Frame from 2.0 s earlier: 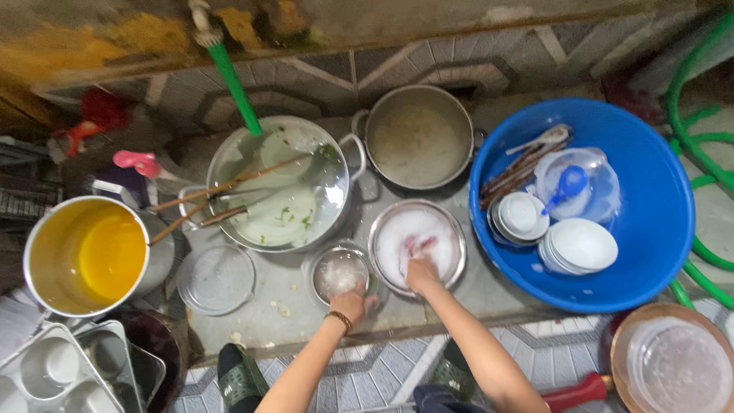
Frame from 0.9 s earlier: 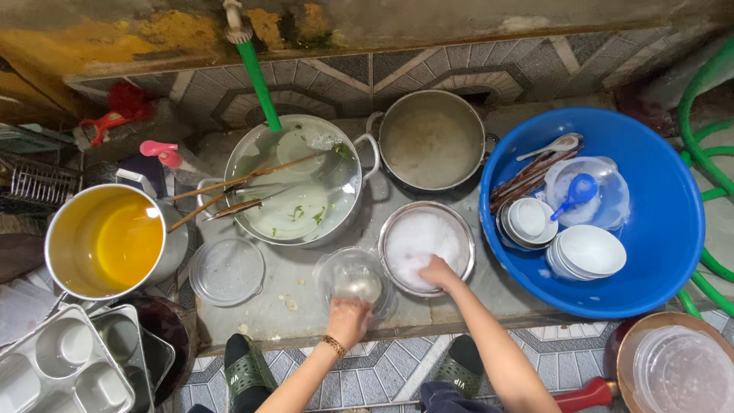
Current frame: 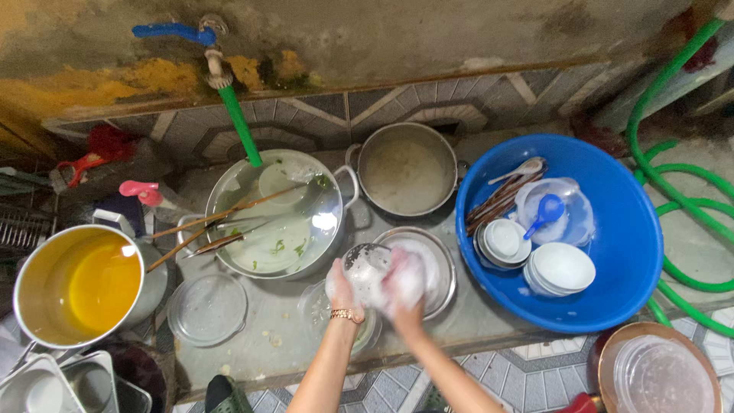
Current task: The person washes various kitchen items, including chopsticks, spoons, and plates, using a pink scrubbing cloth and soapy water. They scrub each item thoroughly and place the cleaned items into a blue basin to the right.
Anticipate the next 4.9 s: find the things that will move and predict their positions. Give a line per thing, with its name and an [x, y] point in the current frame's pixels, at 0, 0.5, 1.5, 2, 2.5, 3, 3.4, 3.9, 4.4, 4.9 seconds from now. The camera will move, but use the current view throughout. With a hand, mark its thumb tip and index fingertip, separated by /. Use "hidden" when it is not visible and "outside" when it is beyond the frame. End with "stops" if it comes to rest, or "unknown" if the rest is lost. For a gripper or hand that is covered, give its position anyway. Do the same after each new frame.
pink scrubbing cloth: [404, 273] [405, 265] [373, 247] [389, 254] [397, 286] [495, 209] [408, 275] [406, 283] [401, 274] [405, 230]
small steel bowl: [368, 272] [373, 259] [384, 262] [377, 271] [400, 268] [563, 197] stops
clear plastic container: [338, 320] [338, 320] [338, 320] [338, 320] [338, 320] [338, 320] [328, 315] [245, 264] [208, 223] [272, 243]
left hand: [340, 256]/[356, 249] [345, 246]/[364, 245] [350, 249]/[351, 237] [355, 252]/[361, 251] [356, 252]/[367, 255] [317, 310]/[296, 293] [299, 317]/[288, 294] [291, 265]/[302, 256] [310, 249]/[329, 239] [324, 250]/[328, 235]
right hand: [399, 265]/[399, 247] [398, 269]/[394, 260] [356, 277]/[355, 260] [385, 273]/[373, 259] [398, 300]/[391, 281] [485, 217]/[482, 198] [408, 287]/[410, 271] [408, 298]/[410, 276] [395, 294]/[393, 281] [396, 215]/[380, 221]

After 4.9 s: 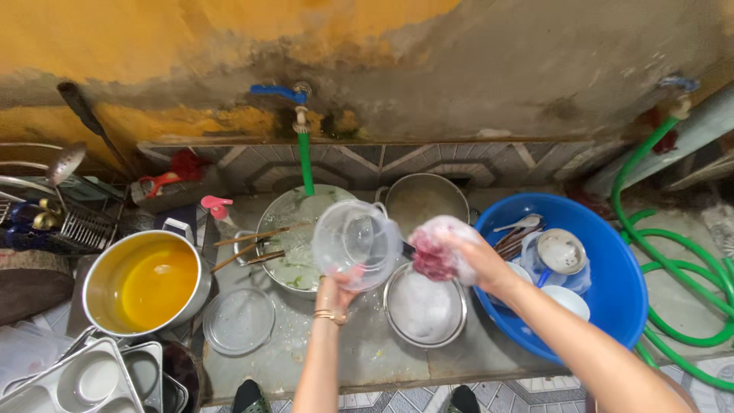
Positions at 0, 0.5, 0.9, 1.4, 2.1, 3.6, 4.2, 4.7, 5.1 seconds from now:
pink scrubbing cloth: [439, 249] [360, 240] [383, 223] [363, 272] [370, 267] [415, 255] [465, 260] [402, 248] [379, 267]
clear plastic container: [357, 243] [385, 240] [370, 245] [356, 248] [375, 241] [404, 233] [392, 268] [400, 275] [382, 268]
left hand: [346, 276]/[348, 263] [349, 244]/[345, 233] [343, 251]/[330, 239] [327, 242]/[328, 229] [346, 244]/[334, 229] [399, 273]/[366, 233] [348, 260]/[361, 259] [364, 263]/[373, 266] [349, 257]/[363, 257]
right hand: [433, 236]/[417, 242] [358, 259]/[349, 248] [370, 241]/[369, 232] [364, 282]/[356, 270] [360, 271]/[360, 254] [406, 254]/[405, 246] [468, 256]/[462, 242] [396, 262]/[408, 244] [373, 279]/[381, 253]

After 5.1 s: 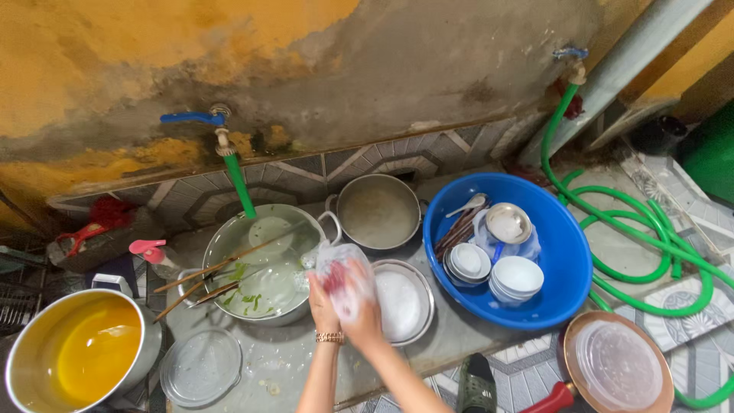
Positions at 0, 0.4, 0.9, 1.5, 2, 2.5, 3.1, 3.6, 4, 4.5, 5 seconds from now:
pink scrubbing cloth: [342, 281] [404, 255] [484, 225] [410, 249] [386, 295] hidden hidden [356, 307] [363, 294] [370, 297] [354, 291]
clear plastic container: [346, 281] [363, 277] [464, 215] [457, 221] stops
white ceramic bowl: hidden hidden hidden hidden hidden hidden [265, 236] [343, 297] [352, 299] [348, 305] [351, 307]
left hand: [313, 277]/[328, 274] [312, 278]/[322, 273] [339, 273]/[334, 264] [230, 268]/[227, 264] [269, 247]/[256, 252] [276, 245]/[268, 244] [266, 264]/[272, 229] [330, 290]/[326, 286] [346, 299]/[347, 300] [348, 309]/[361, 308] [363, 320]/[370, 318]
right hand: [337, 295]/[341, 268] [400, 250]/[386, 250] [475, 224]/[486, 212] [404, 249]/[407, 241] [382, 303]/[387, 282] [359, 333]/[357, 329] [361, 329]/[360, 318] [353, 311]/[346, 300] [352, 308]/[354, 291] [370, 284]/[363, 289] [365, 280]/[362, 272]

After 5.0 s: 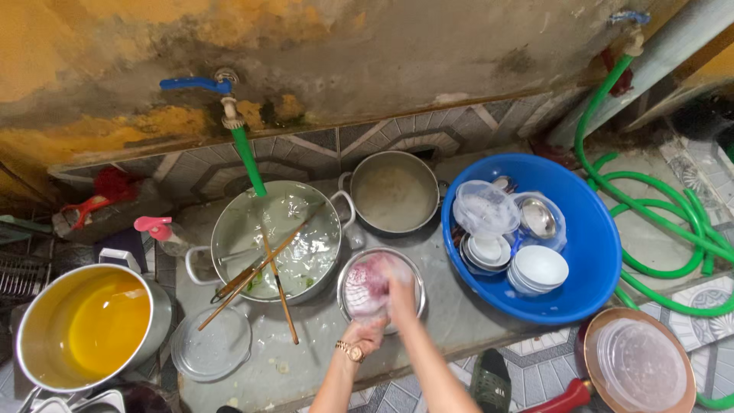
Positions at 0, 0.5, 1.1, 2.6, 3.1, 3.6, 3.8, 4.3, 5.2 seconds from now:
pink scrubbing cloth: [372, 278] [380, 284] [391, 298] [397, 287] [385, 300] [373, 287] [389, 268] [385, 284] [386, 286]
white ceramic bowl: [367, 293] [359, 292] [372, 272] [540, 258] stops
white ceramic bowl: [284, 213] [284, 213] [284, 213] [288, 230] [289, 239] [336, 281] [365, 290] [363, 286] [364, 284]
left hand: [378, 306]/[385, 304] [382, 305]/[381, 305] [368, 285]/[358, 283] [298, 248]/[298, 244] [267, 218]/[277, 224] [332, 263]/[332, 268] [349, 273]/[354, 274] [342, 271]/[359, 275] [338, 268]/[354, 268]
right hand: [384, 268]/[380, 259] [385, 281]/[379, 271] [398, 290]/[387, 293] [388, 300]/[389, 282] [382, 306]/[383, 287] [371, 284]/[365, 277] [381, 270]/[376, 257] [379, 273]/[377, 272] [391, 261]/[385, 258]

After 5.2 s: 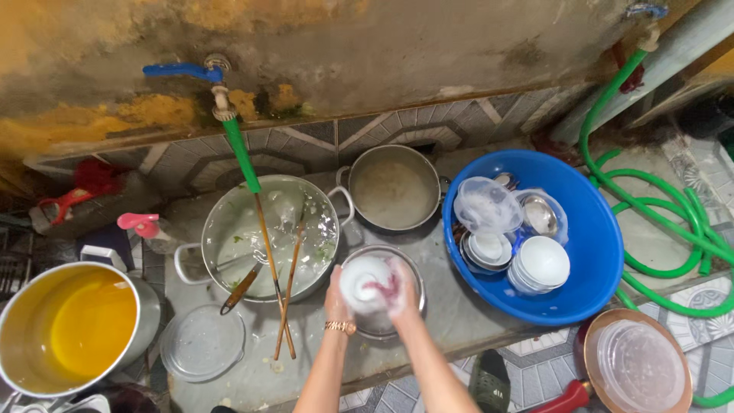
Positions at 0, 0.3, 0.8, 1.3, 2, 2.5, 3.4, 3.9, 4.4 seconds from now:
pink scrubbing cloth: [389, 287] [386, 286] [402, 273] [380, 283] [369, 306] [398, 283] [530, 257] [504, 246] [362, 272]
white ceramic bowl: [366, 283] [379, 285] [370, 287] [379, 292] [380, 288] [385, 286] [512, 249] [500, 233] [500, 233]
pair of long wooden chopsticks: [282, 278] [282, 278] [282, 278] [282, 278] [282, 278] [282, 278] [282, 278] [284, 269] [371, 234]
left hand: [339, 268]/[355, 268] [369, 283]/[368, 273] [354, 290]/[366, 283] [361, 281]/[363, 276] [356, 278]/[361, 274] [376, 299]/[371, 273] [345, 276]/[341, 258] [282, 290]/[272, 281] [364, 287]/[361, 293]
right hand: [394, 261]/[388, 258] [372, 287]/[376, 278] [407, 265]/[396, 262] [376, 291]/[373, 285] [360, 299]/[362, 285] [386, 294]/[386, 277] [519, 255]/[524, 250] [499, 248]/[506, 241] [361, 280]/[374, 239]

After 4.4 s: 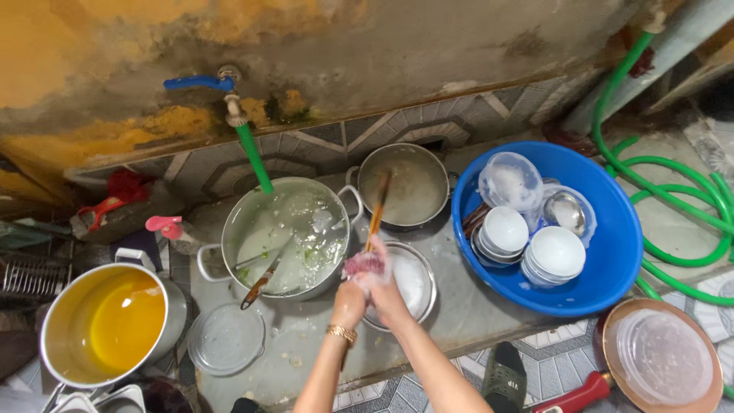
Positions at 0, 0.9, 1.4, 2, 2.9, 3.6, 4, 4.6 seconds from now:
pink scrubbing cloth: [366, 267] [457, 193] [438, 234] [484, 213] [486, 243] [404, 267] [374, 243] [403, 248]
pair of long wooden chopsticks: [374, 229] [431, 258] [433, 240] [449, 259] [530, 222] stops
slotted metal ladle with wooden handle: [273, 265] [273, 265] [273, 265] [273, 265] [265, 270] [299, 254] [366, 252] [396, 261]
left hand: [371, 283]/[368, 290] [404, 295]/[407, 319] [393, 278]/[398, 287] [402, 295]/[407, 311] [283, 264]/[277, 250] [295, 267]/[317, 281] [355, 276]/[368, 312] [380, 290]/[382, 310]
right hand: [365, 275]/[378, 235] [449, 197]/[453, 179] [424, 242]/[423, 224] [476, 213]/[482, 201] [484, 240]/[484, 229] [409, 258]/[392, 255] [368, 242]/[368, 230] [398, 245]/[391, 246]

